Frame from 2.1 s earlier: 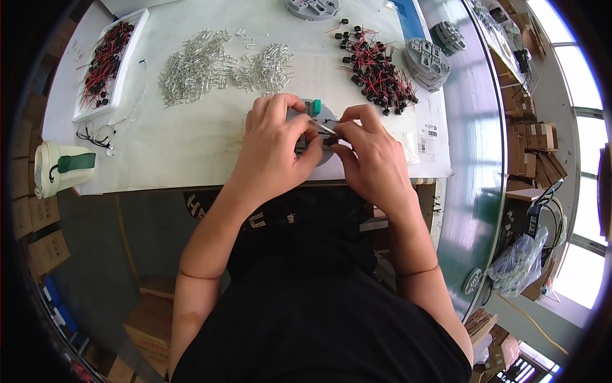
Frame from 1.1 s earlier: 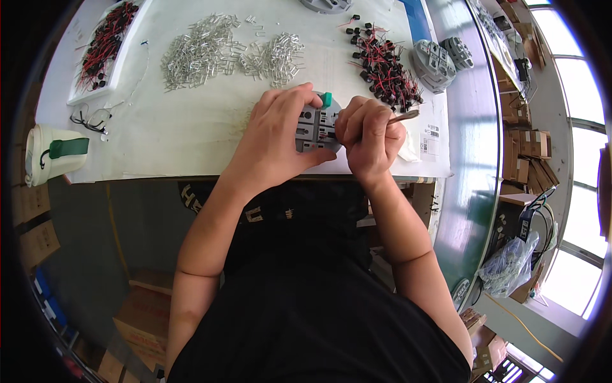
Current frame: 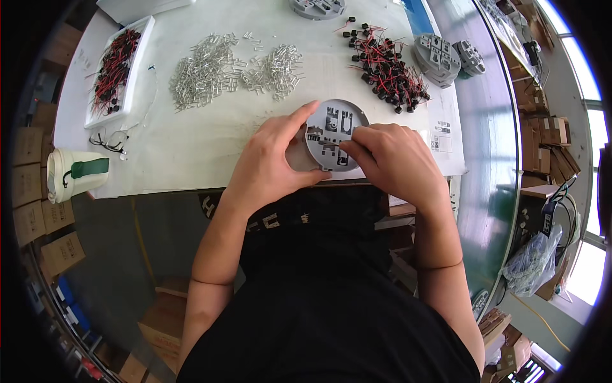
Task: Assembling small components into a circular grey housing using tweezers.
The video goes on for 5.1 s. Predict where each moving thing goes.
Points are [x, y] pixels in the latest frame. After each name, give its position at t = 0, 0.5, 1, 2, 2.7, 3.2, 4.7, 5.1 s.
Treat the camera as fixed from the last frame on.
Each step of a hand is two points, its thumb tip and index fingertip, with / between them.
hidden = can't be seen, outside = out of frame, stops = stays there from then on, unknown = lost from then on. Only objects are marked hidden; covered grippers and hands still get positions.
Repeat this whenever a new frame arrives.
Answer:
round grey plastic housing: [337, 135] [334, 134] [334, 134] [334, 136] [445, 110] hidden [506, 219] [506, 219]
round grey plastic housing: [470, 57] [470, 57] [470, 57] [470, 57] [470, 57] [470, 57] [290, 139] [307, 144]
slim flat-tipped metal tool: [339, 145] [336, 142] [334, 141] [329, 139] hidden hidden hidden [304, 59]
left hand: [321, 177]/[314, 101] [322, 175]/[315, 102] [323, 175]/[317, 102] [325, 177]/[316, 103] [307, 137]/[315, 124] [285, 136]/[287, 125] [312, 174]/[306, 118] [317, 172]/[315, 119]
right hand: [347, 147]/[367, 153] [346, 144]/[366, 149] [342, 143]/[362, 148] [339, 141]/[359, 150] [447, 134]/[467, 121] [496, 127]/[516, 130] [343, 169]/[329, 149] [308, 79]/[305, 73]

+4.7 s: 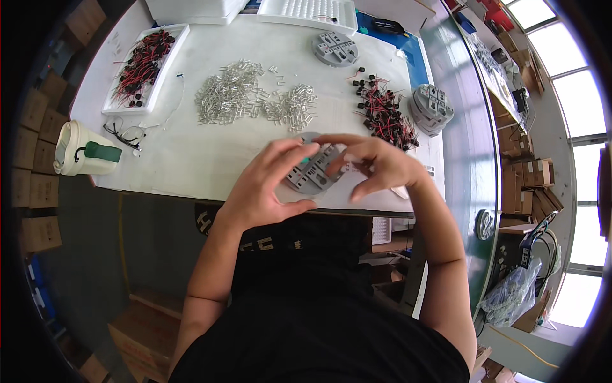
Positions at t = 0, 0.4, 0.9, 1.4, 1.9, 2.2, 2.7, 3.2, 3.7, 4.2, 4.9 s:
round grey plastic housing: [312, 165] [320, 170] [324, 165] [322, 166] [321, 168] [323, 166] [323, 168] [322, 169] [322, 169] [328, 166] [329, 174]
slim flat-tipped metal tool: hidden [315, 100] [350, 100] [354, 126] [350, 126] [350, 128] [347, 132] [345, 133] [346, 134] [353, 125] [377, 67]
small green block: [305, 162] [313, 167] [318, 156] [317, 157] [317, 158] [311, 160] [299, 156] [302, 152] [304, 151] [319, 148] [327, 148]
right hand: [341, 198]/[331, 180] [316, 118]/[314, 112] [336, 117]/[339, 106] [337, 141]/[343, 146] [333, 141]/[343, 147] [333, 143]/[340, 147] [335, 143]/[339, 149] [332, 150]/[336, 151] [331, 153]/[336, 153] [346, 127]/[344, 141] [367, 74]/[369, 72]

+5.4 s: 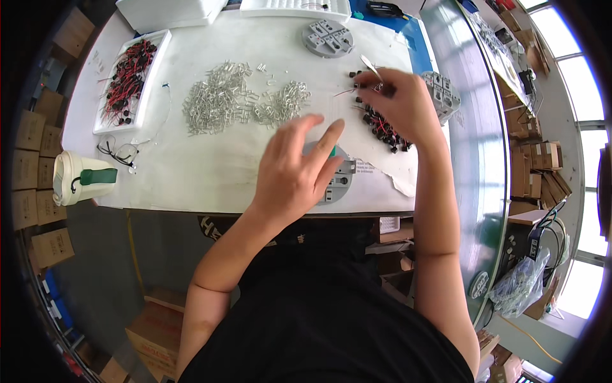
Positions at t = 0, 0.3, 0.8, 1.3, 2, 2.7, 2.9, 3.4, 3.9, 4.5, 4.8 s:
slim flat-tipped metal tool: [375, 73] [377, 151] [382, 181] [353, 180] [380, 165] [346, 176] [331, 181] [328, 176] stops
black buzzer with red wires: [359, 87] [349, 147] [351, 174] [339, 181] hidden hidden hidden hidden hidden hidden hidden
left hand: [337, 158]/[341, 126] [332, 150]/[333, 132] [327, 176]/[323, 172] [324, 182]/[323, 176] [334, 194]/[335, 151] [319, 211]/[311, 143] [318, 213]/[318, 140] [327, 207]/[322, 136] stops
right hand: [363, 94]/[363, 82] [348, 157]/[353, 142] [349, 179]/[353, 166] [349, 187]/[350, 175] [357, 153]/[340, 174] [352, 180]/[366, 190] [341, 182]/[359, 191] [338, 180]/[356, 191] [336, 177]/[354, 190] [334, 177]/[351, 184] [335, 176]/[350, 185]

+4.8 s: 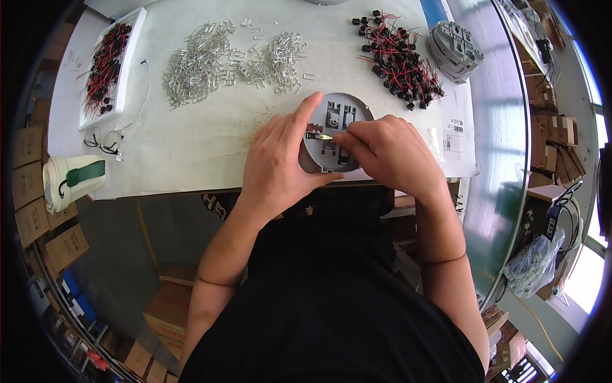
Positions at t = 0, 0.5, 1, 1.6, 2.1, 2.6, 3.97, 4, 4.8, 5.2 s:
round grey plastic housing: [339, 133] [339, 135] [339, 135] [433, 91] [540, 157] stops
round grey plastic housing: [457, 46] [457, 46] [457, 46] [457, 46] [457, 46] [442, 35] [321, 132] [321, 132] [321, 132] [326, 130]
slim flat-tipped metal tool: [329, 138] [327, 136] [325, 137] hidden hidden hidden [416, 122] [415, 125] [412, 138] [354, 139]
small green block: hidden hidden hidden hidden hidden [285, 130] [318, 128] [317, 128] [304, 141] [310, 132]
black buzzer with red wires: hidden hidden hidden hidden hidden hidden [360, 126] [359, 128] [367, 134] [350, 144]
right hand: [340, 139]/[358, 148] [335, 137]/[358, 149] [337, 139]/[358, 149] [417, 108]/[432, 92] [516, 103]/[520, 97] [461, 69]/[458, 61] [362, 132]/[362, 111] [360, 136]/[361, 116] [357, 148]/[360, 129] [358, 147]/[355, 135]

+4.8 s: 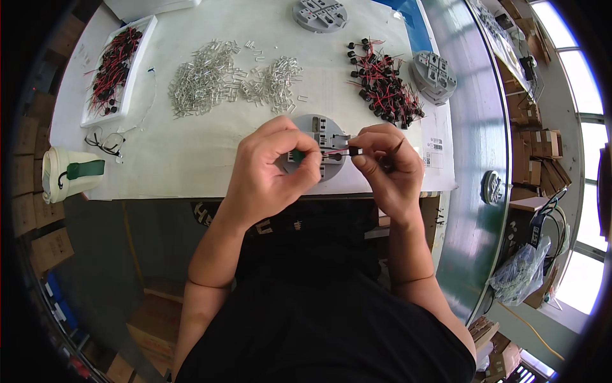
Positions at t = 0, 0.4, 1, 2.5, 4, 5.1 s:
round grey plastic housing: [315, 147] [317, 147] [318, 148] [322, 150] [308, 153] [338, 149]
slim flat-tipped metal tool: [393, 153] [341, 156] [412, 152] [358, 94] [335, 101] hidden
small green block: [297, 155] [302, 147] [309, 138] [312, 141] [301, 128] hidden
black buzzer with red wires: [353, 150] [337, 161] [339, 158] [343, 155] [333, 161] hidden
left hand: [312, 157]/[310, 155] [308, 162]/[305, 158] [321, 156]/[314, 128] [325, 184]/[319, 123] [312, 176]/[309, 119] [337, 182]/[336, 134]
right hand: [344, 163]/[347, 145] [344, 164]/[342, 152] [401, 127]/[373, 150] [332, 113]/[337, 112] [327, 110]/[332, 117] [390, 89]/[370, 97]

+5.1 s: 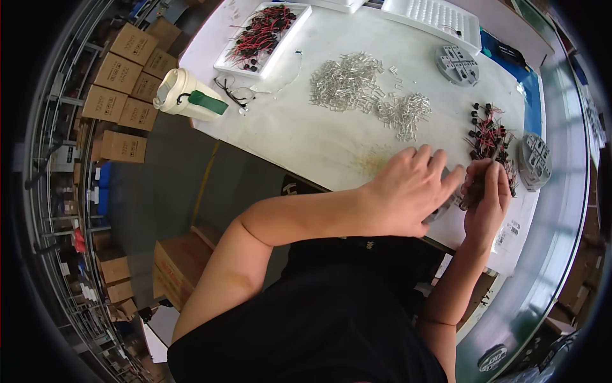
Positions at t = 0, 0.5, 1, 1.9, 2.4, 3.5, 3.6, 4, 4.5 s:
round grey plastic housing: [435, 194] [411, 173] [421, 178] [421, 176] [421, 175] [443, 173] [538, 173] [560, 255] [560, 255]
slim flat-tipped metal tool: hidden [454, 160] [417, 185] [414, 180] [410, 176] hidden hidden hidden hidden
left hand: [422, 222]/[440, 180] [392, 216]/[408, 149] [401, 208]/[416, 138] [406, 212]/[415, 136] [407, 212]/[417, 138] [397, 169]/[408, 151] [394, 161]/[405, 151] [389, 166]/[396, 157] [389, 168]/[396, 155]
right hand: [496, 160]/[478, 160] [463, 168]/[455, 173] [425, 191]/[440, 203] [424, 186]/[437, 199] [423, 185]/[437, 199] [438, 191]/[469, 162] [538, 184]/[565, 180] [567, 266]/[567, 280] [541, 171]/[543, 167]

